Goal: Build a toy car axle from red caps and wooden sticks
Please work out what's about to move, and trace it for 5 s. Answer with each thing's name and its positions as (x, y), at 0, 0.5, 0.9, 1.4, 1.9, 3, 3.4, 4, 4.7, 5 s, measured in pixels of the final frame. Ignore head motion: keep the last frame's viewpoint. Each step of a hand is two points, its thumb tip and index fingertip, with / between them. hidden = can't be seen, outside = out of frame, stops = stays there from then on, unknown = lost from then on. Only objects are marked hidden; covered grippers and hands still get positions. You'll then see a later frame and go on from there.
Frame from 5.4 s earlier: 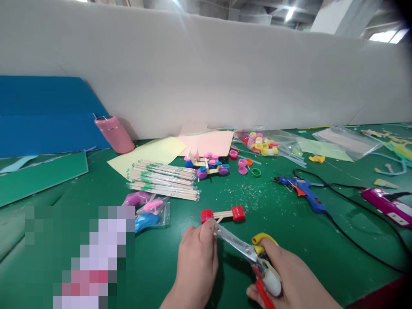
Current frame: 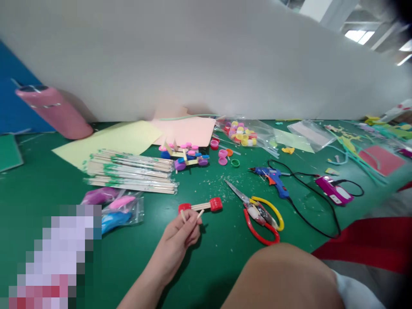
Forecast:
pair of short wooden sticks: (192, 218) (194, 215) (177, 210) (184, 218) (185, 220) (185, 221) (179, 214) (197, 233) (196, 227) (194, 227)
left hand: (199, 214)/(201, 225) (199, 212)/(202, 223) (185, 205)/(188, 215) (192, 213)/(196, 229) (200, 219)/(207, 243) (192, 217)/(195, 231) (181, 215)/(189, 218) (203, 223)/(199, 242) (200, 221)/(199, 237) (196, 220)/(196, 236)

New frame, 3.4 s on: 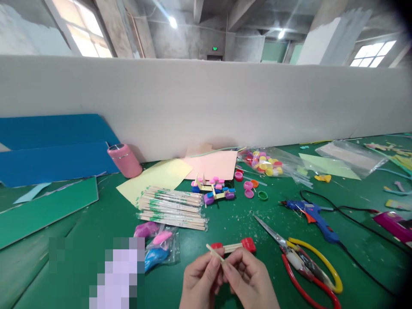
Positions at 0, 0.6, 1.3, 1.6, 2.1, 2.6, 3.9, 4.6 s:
pair of short wooden sticks: (216, 255) (236, 280) (234, 272) (232, 272) (231, 270) (231, 269) (224, 264) (225, 264)
left hand: (219, 257)/(225, 260) (241, 268)/(239, 293) (237, 265)/(237, 285) (234, 263)/(234, 283) (233, 261)/(232, 283) (233, 262)/(232, 281) (227, 257)/(227, 267) (228, 259)/(228, 271)
right hand: (224, 262)/(224, 275) (232, 261)/(233, 272) (230, 253)/(234, 264) (229, 252)/(229, 261) (227, 252)/(228, 261) (228, 250)/(229, 259) (227, 289)/(226, 258) (227, 285)/(225, 257)

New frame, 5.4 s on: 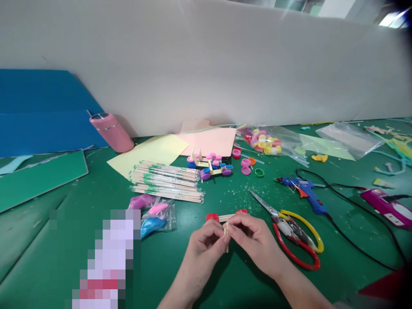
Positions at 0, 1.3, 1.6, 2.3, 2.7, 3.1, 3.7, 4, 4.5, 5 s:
pair of short wooden sticks: (227, 236) (225, 235) (223, 232) (224, 227) (226, 229) (235, 254) (220, 230) (220, 230) (221, 229) (227, 235)
left hand: (230, 234)/(228, 248) (231, 231)/(235, 239) (231, 230)/(237, 236) (224, 237)/(234, 226) (222, 239)/(232, 227) (238, 243)/(243, 263) (225, 226)/(230, 233) (225, 227)/(231, 231) (226, 227)/(232, 231) (231, 232)/(238, 246)
right hand: (228, 228)/(226, 236) (221, 221)/(229, 231) (222, 222)/(225, 230) (225, 226)/(232, 234) (228, 223)/(238, 240) (237, 239)/(249, 247) (226, 249)/(227, 229) (225, 244)/(227, 237) (226, 243)/(229, 237) (229, 219)/(231, 231)

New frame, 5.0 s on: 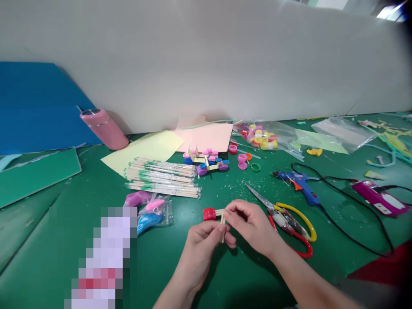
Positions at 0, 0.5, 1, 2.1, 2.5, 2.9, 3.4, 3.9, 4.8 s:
scissors with red and yellow handles: (280, 218) (280, 218) (280, 218) (266, 230) (260, 237) (261, 238) (266, 246) (266, 257) (267, 255)
pair of short wooden sticks: (223, 227) (223, 233) (218, 226) (217, 225) (221, 223) (223, 226) (226, 230) (229, 234) (229, 223)
left hand: (227, 225)/(234, 238) (228, 225)/(232, 236) (222, 220)/(227, 223) (221, 220)/(226, 223) (224, 225)/(230, 233) (226, 229)/(233, 233) (232, 232)/(234, 248) (233, 236)/(230, 258) (234, 227)/(236, 238)
right hand: (224, 212)/(226, 223) (221, 216)/(224, 226) (262, 211)/(260, 211) (271, 261)/(263, 216) (269, 272)/(259, 218) (271, 272)/(259, 219) (271, 268)/(264, 244) (270, 275)/(269, 267) (270, 271)/(265, 266)

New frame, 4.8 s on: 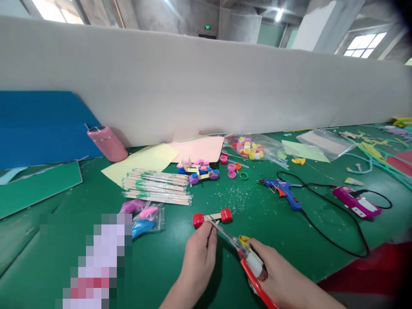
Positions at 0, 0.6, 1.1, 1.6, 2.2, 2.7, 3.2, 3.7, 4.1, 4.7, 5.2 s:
scissors with red and yellow handles: (245, 253) (240, 251) (240, 252) (238, 250) (234, 253) (235, 248) (242, 249) stops
pair of short wooden sticks: (214, 226) (210, 225) (208, 232) (206, 228) (204, 227) (203, 227) (209, 231) (208, 235) (208, 232) (210, 234) (209, 236)
left hand: (218, 230)/(220, 239) (213, 226)/(217, 238) (211, 229)/(211, 244) (207, 230)/(212, 240) (200, 235)/(205, 246) (205, 230)/(208, 240) (210, 226)/(212, 240) (209, 229)/(209, 241) (208, 227)/(209, 237) (209, 228)/(211, 235) (207, 230)/(208, 241)
right hand: (250, 271)/(247, 266) (239, 272)/(242, 262) (242, 271)/(238, 256) (239, 265)/(237, 252) (235, 279)/(233, 260) (234, 271)/(237, 254) (240, 261)/(244, 255) (240, 272)/(244, 254) (239, 268)/(245, 253) (240, 262)/(246, 253) (241, 269)/(243, 248)

